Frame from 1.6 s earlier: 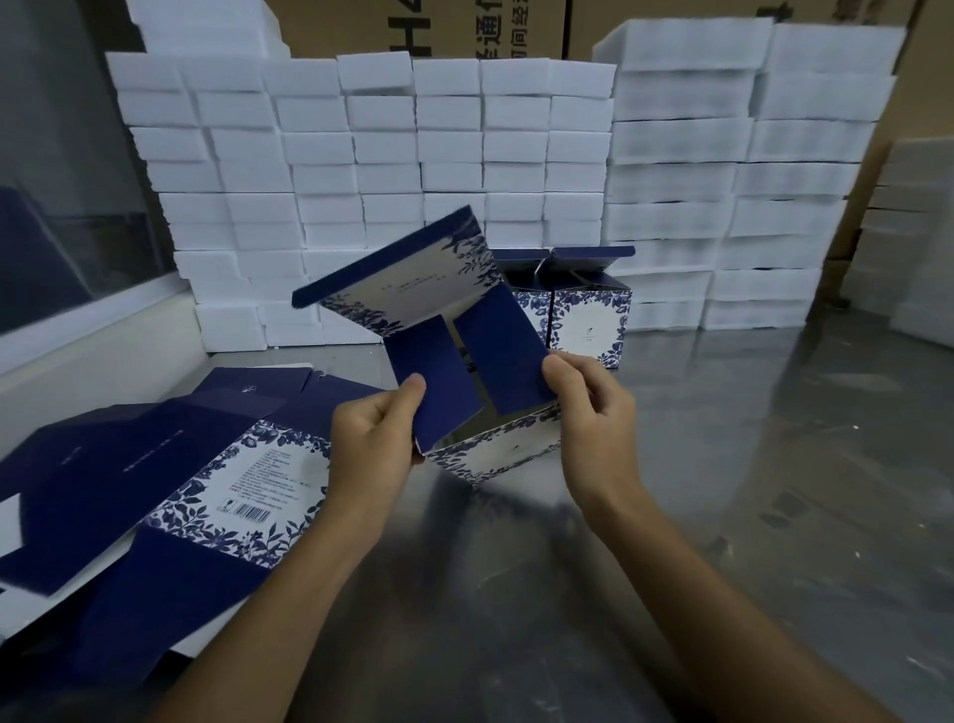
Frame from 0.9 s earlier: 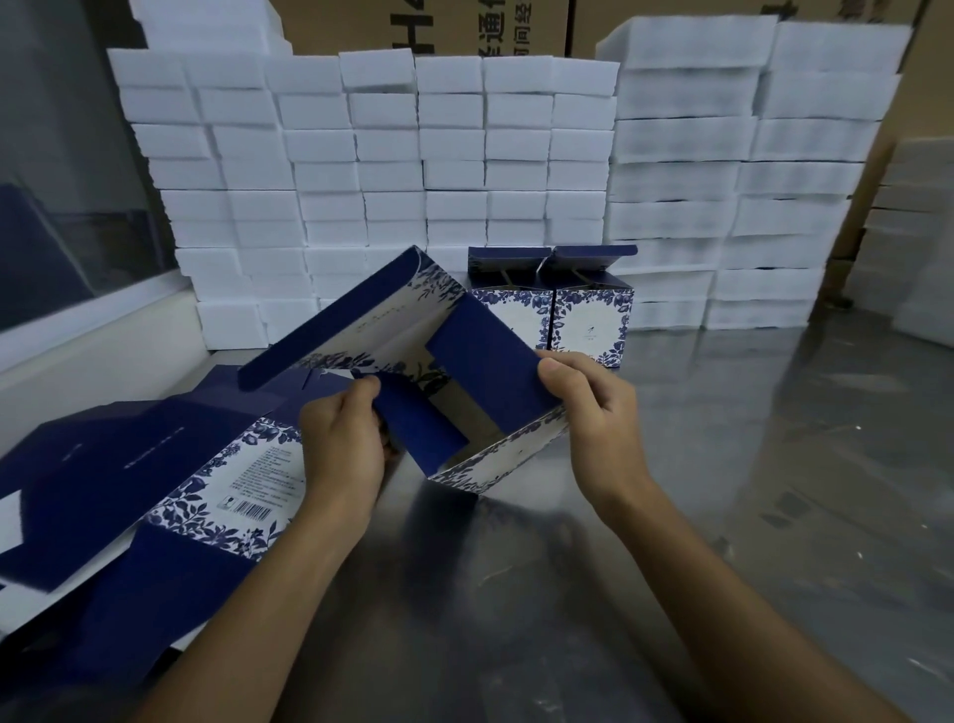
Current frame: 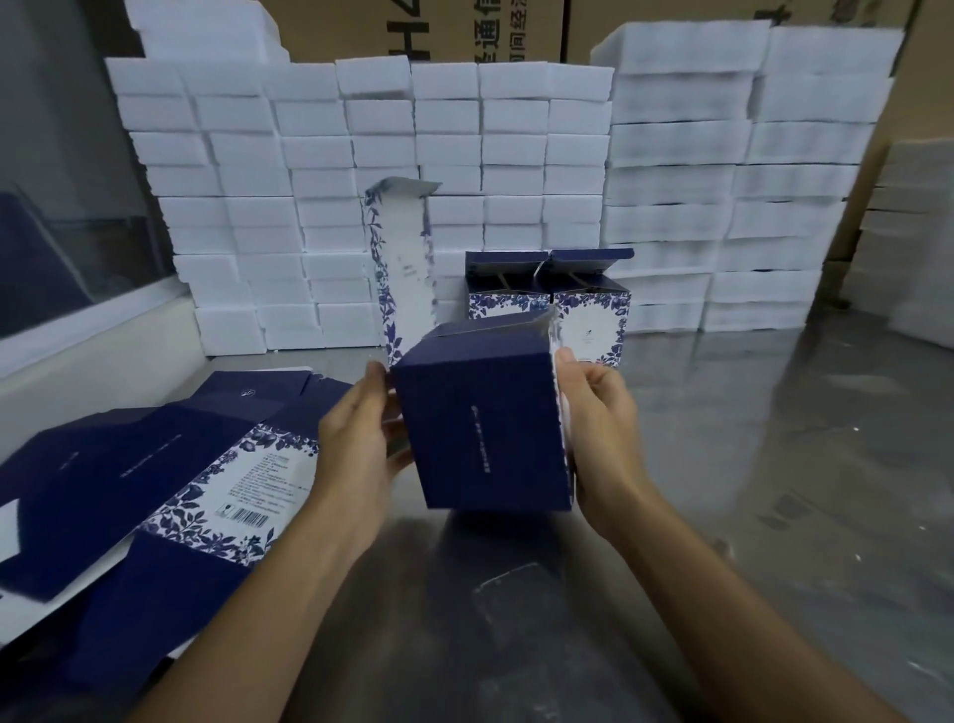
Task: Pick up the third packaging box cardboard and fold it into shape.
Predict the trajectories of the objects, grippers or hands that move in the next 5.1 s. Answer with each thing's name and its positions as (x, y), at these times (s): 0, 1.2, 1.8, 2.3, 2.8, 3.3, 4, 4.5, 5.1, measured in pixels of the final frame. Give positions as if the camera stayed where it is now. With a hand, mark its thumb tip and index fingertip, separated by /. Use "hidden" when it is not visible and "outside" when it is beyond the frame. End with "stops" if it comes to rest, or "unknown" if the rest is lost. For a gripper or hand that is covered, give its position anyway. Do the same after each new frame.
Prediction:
navy floral packaging box: (480, 410) (425, 387) (491, 377) (455, 353) (442, 345) (470, 354) (479, 369) (505, 384) (494, 386)
left hand: (386, 364)/(418, 373) (347, 362)/(376, 357) (446, 388)/(463, 388) (438, 379)/(448, 373) (468, 392)/(428, 432) (489, 409)/(439, 443) (480, 407)/(451, 423) (445, 399)/(467, 399) (404, 377)/(392, 372)
right hand: (558, 348)/(553, 374) (535, 355)/(550, 370) (552, 359)/(523, 365) (499, 361)/(510, 359) (496, 384)/(488, 445) (541, 368)/(530, 437) (580, 370)/(561, 441) (568, 393)/(565, 407) (553, 381)/(562, 363)

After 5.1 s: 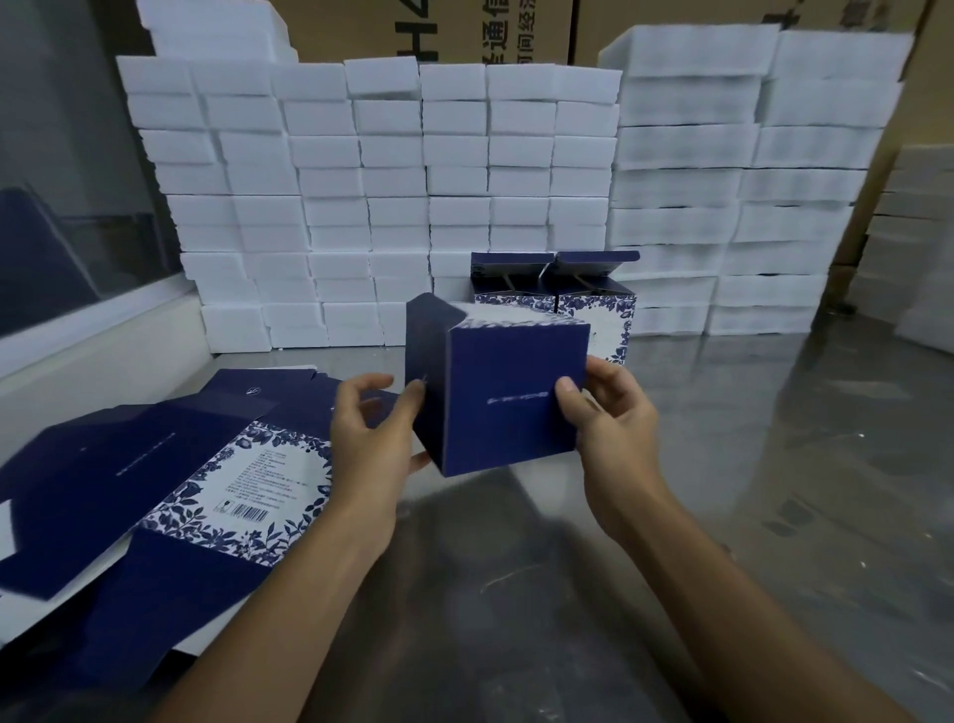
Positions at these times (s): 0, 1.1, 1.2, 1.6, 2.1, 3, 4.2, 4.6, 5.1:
navy floral packaging box: (499, 388) (466, 444) (467, 455) (464, 453) (466, 452) (495, 423) (711, 372) (697, 346) (660, 325)
left hand: (410, 377)/(398, 373) (455, 394)/(428, 325) (467, 406)/(442, 329) (477, 416)/(450, 328) (445, 411)/(439, 352) (456, 410)/(453, 358) (499, 459)/(498, 454) (496, 425)/(492, 421) (501, 406)/(483, 383)
right hand: (559, 384)/(567, 366) (547, 359)/(520, 321) (526, 368)/(492, 344) (504, 382)/(487, 373) (513, 382)/(498, 379) (545, 388)/(544, 362) (645, 383)/(753, 335) (648, 356)/(740, 312) (616, 342)/(689, 298)

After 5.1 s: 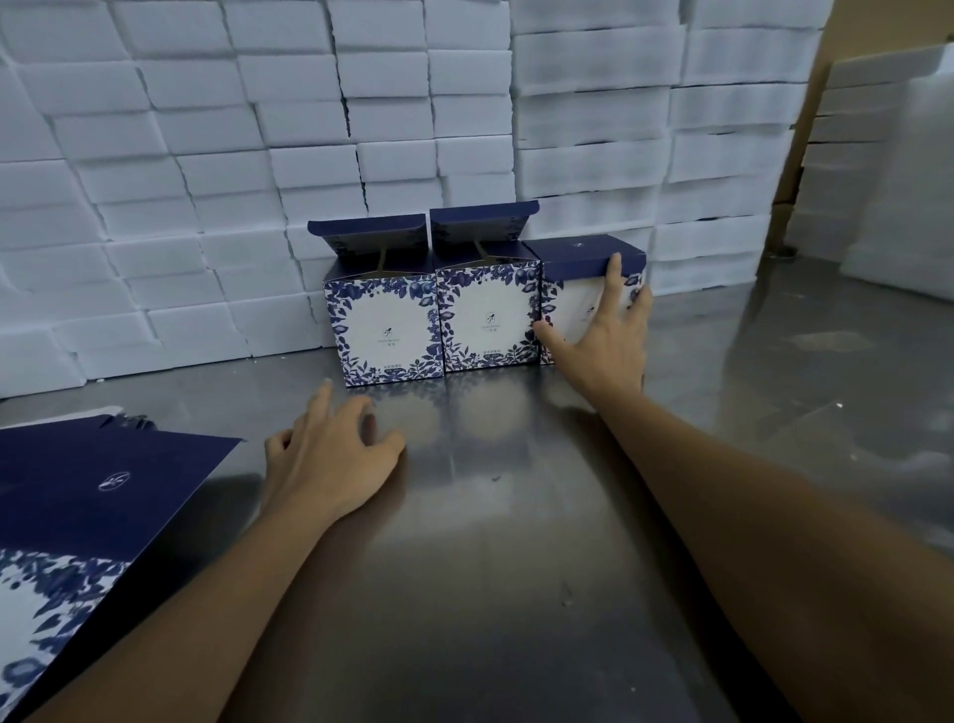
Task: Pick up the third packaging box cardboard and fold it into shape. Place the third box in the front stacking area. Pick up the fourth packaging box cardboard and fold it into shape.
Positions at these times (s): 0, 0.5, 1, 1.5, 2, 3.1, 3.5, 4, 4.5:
navy floral packaging box: (587, 295) (568, 293) (548, 299) stops
navy floral packaging box: (52, 544) (52, 544) (52, 544) (52, 544) (24, 575) (45, 504) (284, 442) (387, 381) (440, 415)
left hand: (395, 426)/(373, 396) (416, 422)/(383, 396) (407, 440)/(378, 442) (352, 512)/(341, 516) (168, 535)/(76, 508) (92, 538)/(92, 402) (291, 564)/(344, 423) (275, 513)/(266, 468) (118, 539)/(161, 452)
right hand: (539, 320)/(621, 254) (537, 333)/(603, 264) (517, 386)/(539, 350) (371, 511)/(386, 491) (364, 516)/(371, 487) (319, 480)/(327, 487) (298, 479)/(273, 459) (461, 415)/(471, 394) (536, 395)/(528, 391)

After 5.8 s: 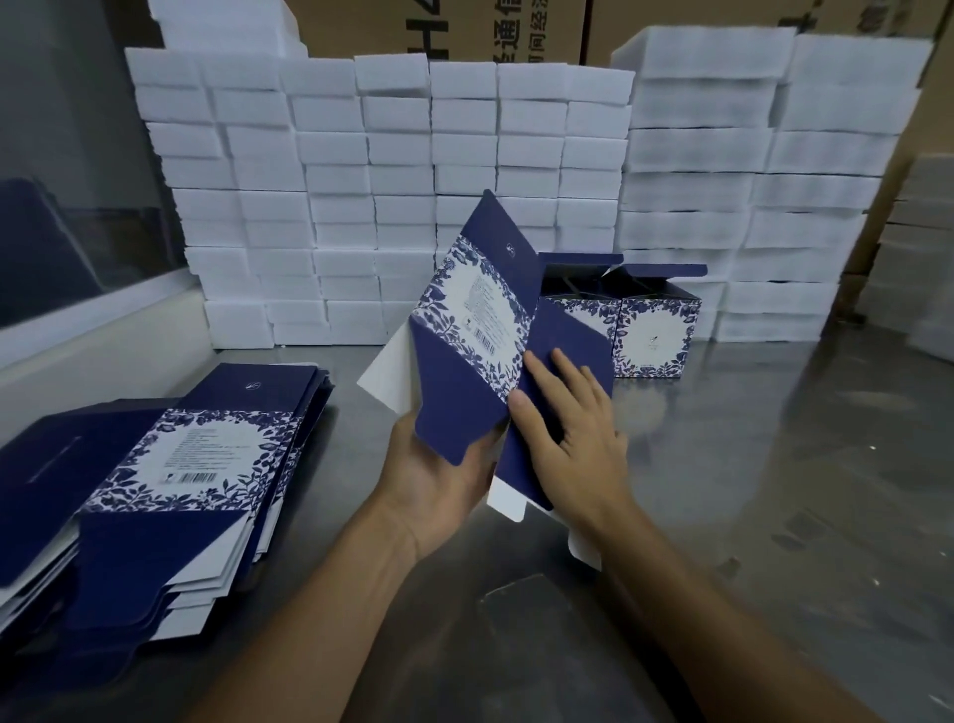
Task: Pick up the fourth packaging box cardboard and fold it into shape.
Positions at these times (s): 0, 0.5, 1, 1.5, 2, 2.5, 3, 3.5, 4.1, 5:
navy floral packaging box: (499, 358) (454, 358) (476, 369) (473, 361) (470, 383) (456, 384) (492, 390) (485, 367) (487, 358) (495, 368)
left hand: (471, 389)/(504, 365) (462, 413)/(471, 395) (414, 375)/(397, 342) (366, 334)/(376, 319) (363, 342)/(382, 340) (353, 347)/(371, 347) (417, 375)/(422, 406) (428, 377)/(427, 437) (437, 391)/(453, 442) (450, 394)/(455, 433)
right hand: (518, 396)/(522, 345) (447, 478)/(504, 347) (571, 364)/(558, 413) (604, 341)/(587, 326) (597, 373)/(573, 337) (508, 412)/(527, 362) (547, 386)/(558, 389) (552, 384)/(576, 427) (480, 426)/(481, 483) (531, 405)/(526, 457)

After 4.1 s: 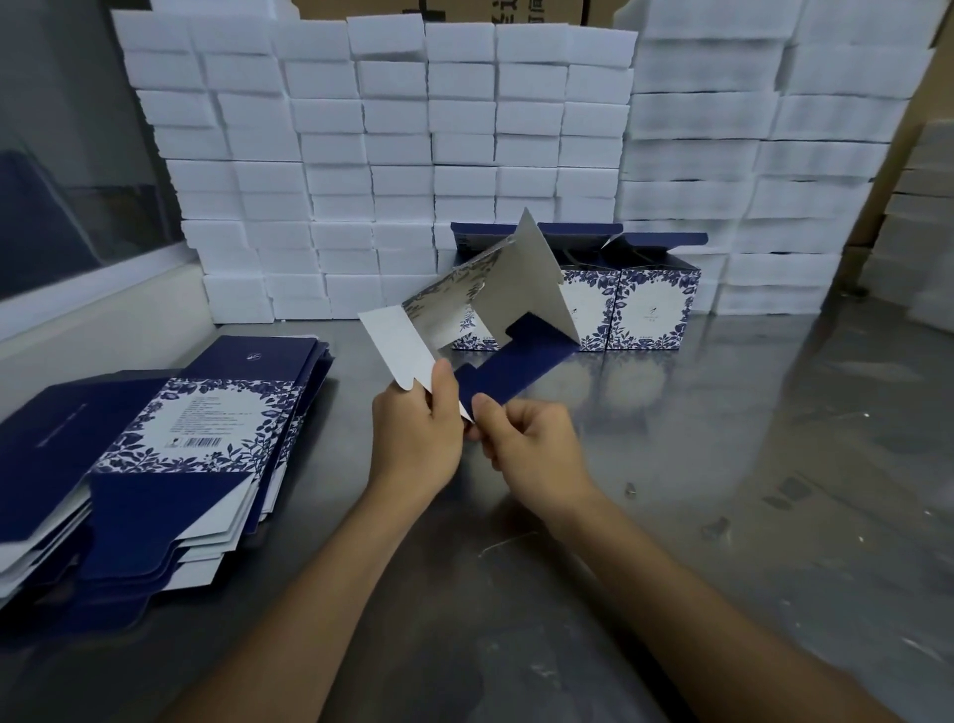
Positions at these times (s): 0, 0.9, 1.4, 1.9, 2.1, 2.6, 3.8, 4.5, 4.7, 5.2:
navy floral packaging box: (484, 325) (492, 334) (484, 340) (491, 356) (486, 357) (472, 367) (474, 371) (465, 364) (460, 362) (500, 370)
left hand: (435, 357)/(451, 407) (448, 359)/(454, 399) (437, 361)/(433, 405) (460, 363)/(427, 329) (463, 350)/(432, 307) (424, 312)/(427, 330) (393, 323)/(406, 356) (367, 324)/(386, 354) (362, 324)/(379, 359) (441, 325)/(444, 351)
right hand: (478, 392)/(479, 447) (528, 371)/(523, 421) (560, 367)/(561, 423) (563, 352)/(561, 297) (555, 358)/(556, 295) (512, 381)/(507, 325) (541, 354)/(547, 317) (541, 358)/(544, 307) (538, 351)/(528, 305) (526, 349)/(556, 291)

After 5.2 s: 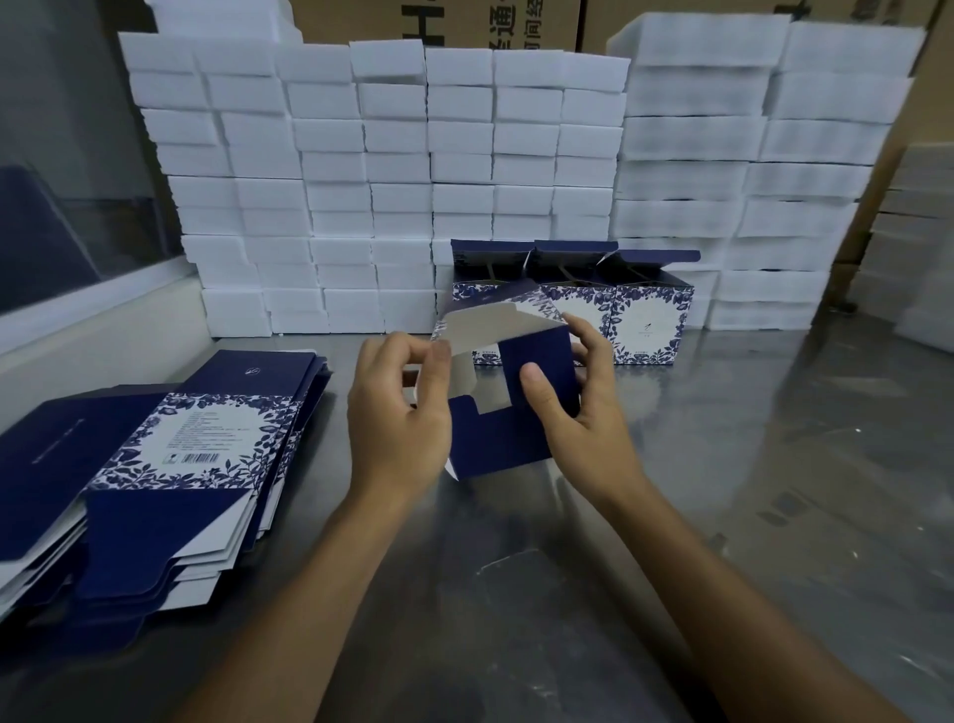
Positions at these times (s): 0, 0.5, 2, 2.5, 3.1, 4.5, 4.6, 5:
navy floral packaging box: (499, 388) (510, 410) (521, 408) (539, 388) (538, 386) (495, 403) (493, 402) (504, 396)
left hand: (441, 342)/(444, 368) (447, 357)/(463, 347) (471, 396)/(442, 434) (478, 393)/(457, 415) (472, 396)/(460, 410) (447, 357)/(446, 346) (457, 359)/(444, 330) (467, 391)/(481, 370)
right hand: (525, 367)/(554, 309) (549, 340)/(550, 368) (577, 334)/(580, 381) (632, 332)/(621, 374) (631, 333)/(613, 365) (535, 372)/(523, 356) (532, 369)/(514, 353) (496, 392)/(500, 375)

